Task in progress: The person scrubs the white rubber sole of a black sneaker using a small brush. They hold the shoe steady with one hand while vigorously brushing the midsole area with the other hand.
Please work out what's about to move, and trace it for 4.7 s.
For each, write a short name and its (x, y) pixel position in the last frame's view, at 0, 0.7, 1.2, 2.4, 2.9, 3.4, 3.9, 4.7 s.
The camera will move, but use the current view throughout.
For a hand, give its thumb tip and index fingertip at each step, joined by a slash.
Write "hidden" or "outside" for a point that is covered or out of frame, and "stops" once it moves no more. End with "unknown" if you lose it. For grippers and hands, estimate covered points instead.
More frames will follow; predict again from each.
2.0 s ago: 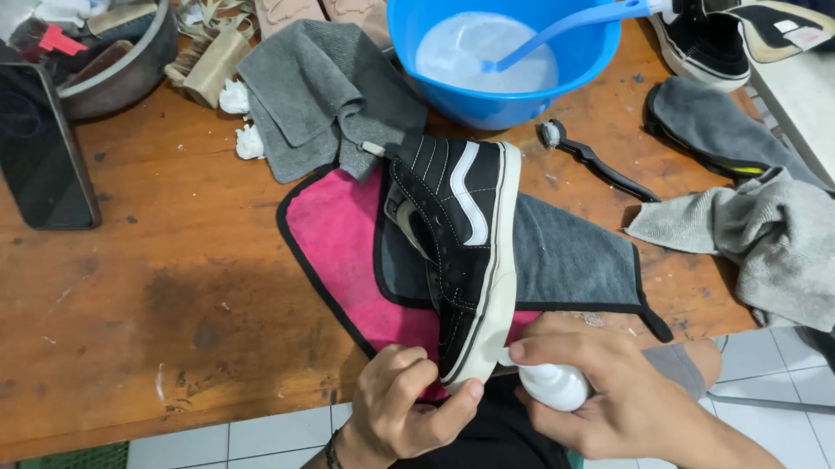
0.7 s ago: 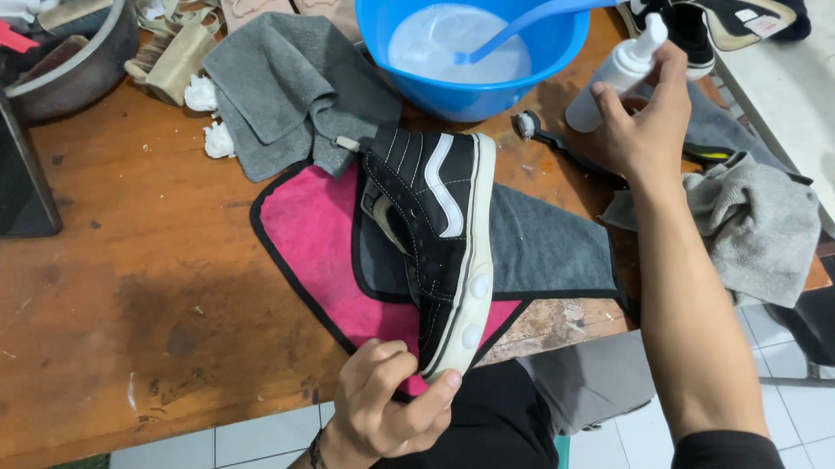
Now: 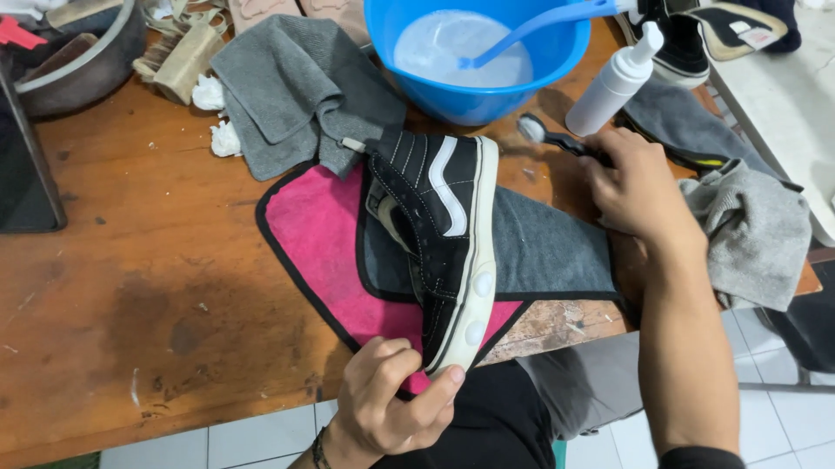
black high-top sneaker with white sole: (444, 240) (448, 242) (444, 242) (442, 241) (443, 242) (454, 250) (465, 250) (467, 250)
small black-handled brush: (582, 150) (569, 240) (602, 145) (563, 244) (566, 260) (587, 296) (602, 296) (610, 311)
left hand: (442, 388)/(457, 374) (442, 374)/(464, 374) (438, 377)/(461, 373) (452, 384)/(440, 356) (451, 382)/(425, 340) (443, 395)/(428, 354) (455, 394)/(441, 352) (453, 397)/(441, 354)
right hand: (587, 164)/(583, 153) (558, 246)/(562, 237) (607, 152)/(605, 136) (544, 258)/(553, 242) (525, 282)/(533, 264) (512, 341)/(532, 312) (512, 337)/(543, 322) (511, 339)/(530, 328)

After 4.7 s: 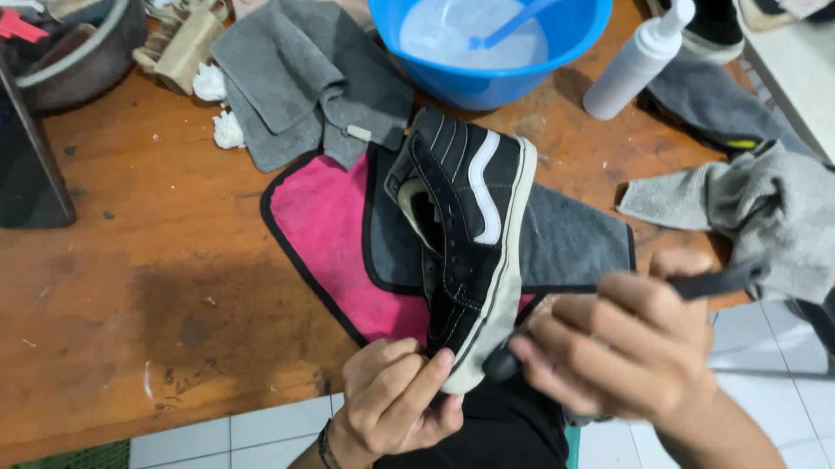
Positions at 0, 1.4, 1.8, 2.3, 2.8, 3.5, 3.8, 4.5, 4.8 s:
small black-handled brush: (624, 319) (631, 328) (643, 331) (645, 332) (644, 335) (642, 339) (649, 317) (623, 320) (624, 278)
right hand: (518, 340)/(538, 328) (527, 360)/(521, 338) (527, 372)/(517, 343) (519, 349)/(523, 329) (540, 346)/(535, 325) (522, 352)/(528, 326) (542, 320)/(546, 301) (538, 353)/(535, 324) (536, 306)/(535, 281)

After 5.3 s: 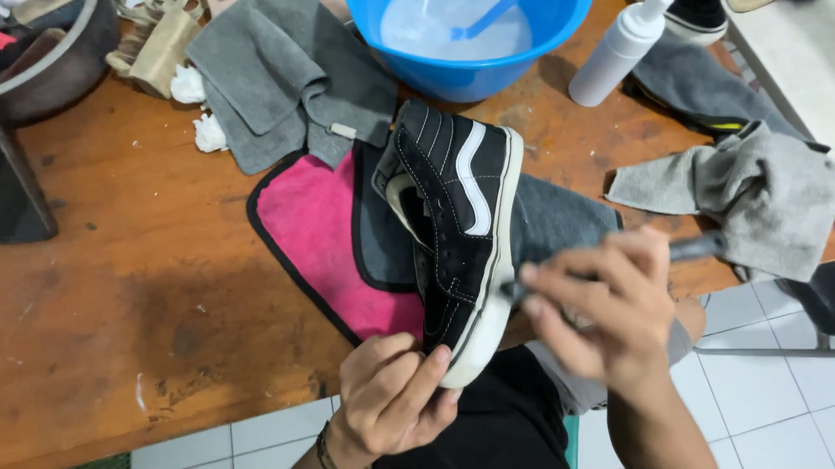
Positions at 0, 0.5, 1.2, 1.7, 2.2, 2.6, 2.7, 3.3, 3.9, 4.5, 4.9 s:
small black-handled brush: (613, 267) (608, 276) (603, 286) (677, 347) (616, 335) (594, 338) (621, 302) (598, 332) (628, 315) (623, 293) (622, 310)
right hand: (529, 301)/(526, 276) (530, 306)/(527, 285) (528, 322)/(526, 301) (574, 363)/(573, 337) (538, 366)/(538, 362) (518, 360)/(517, 357) (532, 313)/(538, 306) (517, 375)/(512, 370) (517, 346)/(510, 331) (536, 331)/(533, 319) (523, 363)/(512, 341)

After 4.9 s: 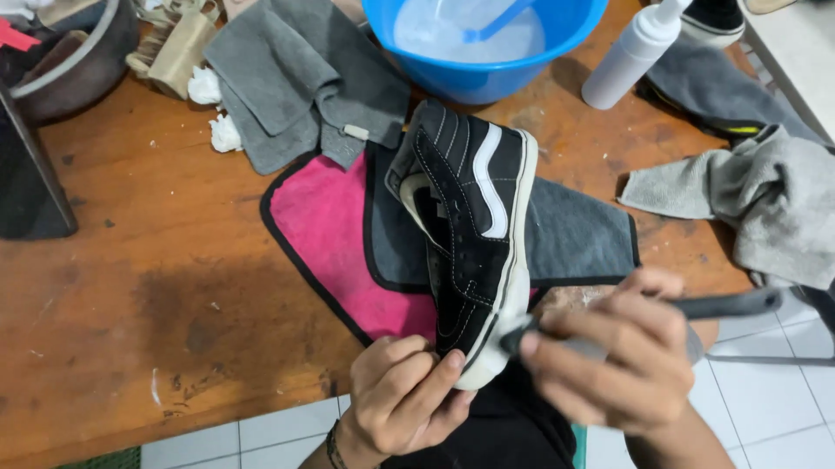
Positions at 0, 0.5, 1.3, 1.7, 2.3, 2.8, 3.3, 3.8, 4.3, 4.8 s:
small black-handled brush: (639, 319) (649, 322) (651, 315) (655, 335) (647, 333) (640, 357) (642, 355) (631, 327) (623, 334) (624, 275)
left hand: (468, 389)/(457, 352) (469, 390)/(449, 362) (464, 388)/(460, 381) (465, 390)/(460, 380) (466, 389)/(460, 380) (463, 392)/(458, 381) (462, 390)/(457, 377) stops
right hand: (538, 369)/(526, 347) (530, 379)/(515, 346) (534, 368)/(523, 336) (531, 388)/(512, 353) (529, 380)/(518, 359) (524, 399)/(513, 378) (513, 406)/(506, 381) (536, 373)/(528, 363) (532, 378)/(529, 369) (539, 315)/(539, 309)

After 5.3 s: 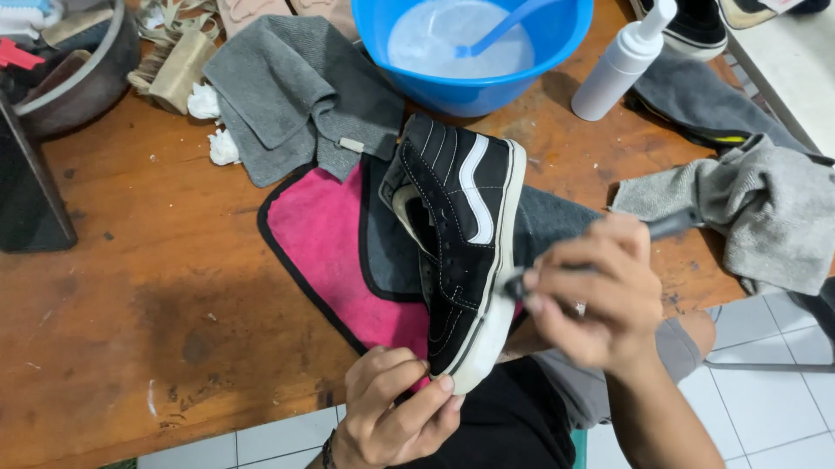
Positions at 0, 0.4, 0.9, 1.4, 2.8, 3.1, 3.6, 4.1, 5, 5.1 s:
small black-handled brush: (600, 250) (595, 256) (594, 264) (601, 273) (595, 269) (625, 314) (614, 326) (575, 344) (616, 304) (629, 297)
right hand: (527, 294)/(529, 286) (531, 307)/(533, 299) (530, 324)/(527, 316) (533, 334)/(527, 323) (528, 309)/(526, 293) (530, 360)/(519, 345) (520, 379)/(510, 363) (521, 392)/(519, 379) (532, 342)/(515, 324) (541, 333)/(527, 312)

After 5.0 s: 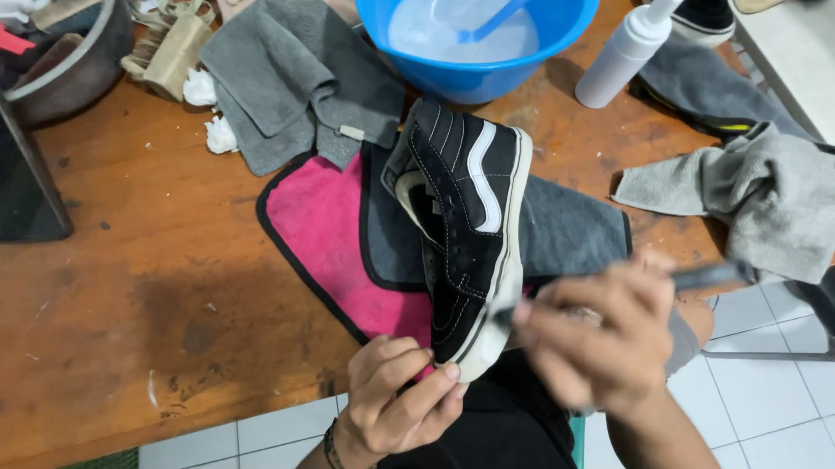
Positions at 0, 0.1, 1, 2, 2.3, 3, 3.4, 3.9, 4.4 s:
small black-handled brush: (621, 293) (634, 286) (618, 302) (611, 279) (614, 276) (618, 256) (619, 244) (608, 249) (607, 252)
right hand: (535, 331)/(519, 313) (545, 323)/(531, 301) (530, 348)/(526, 332) (525, 331)/(526, 315) (529, 317)/(528, 299) (528, 300)/(522, 284) (527, 286)/(521, 271) (529, 288)/(529, 281) (529, 307)/(530, 307)

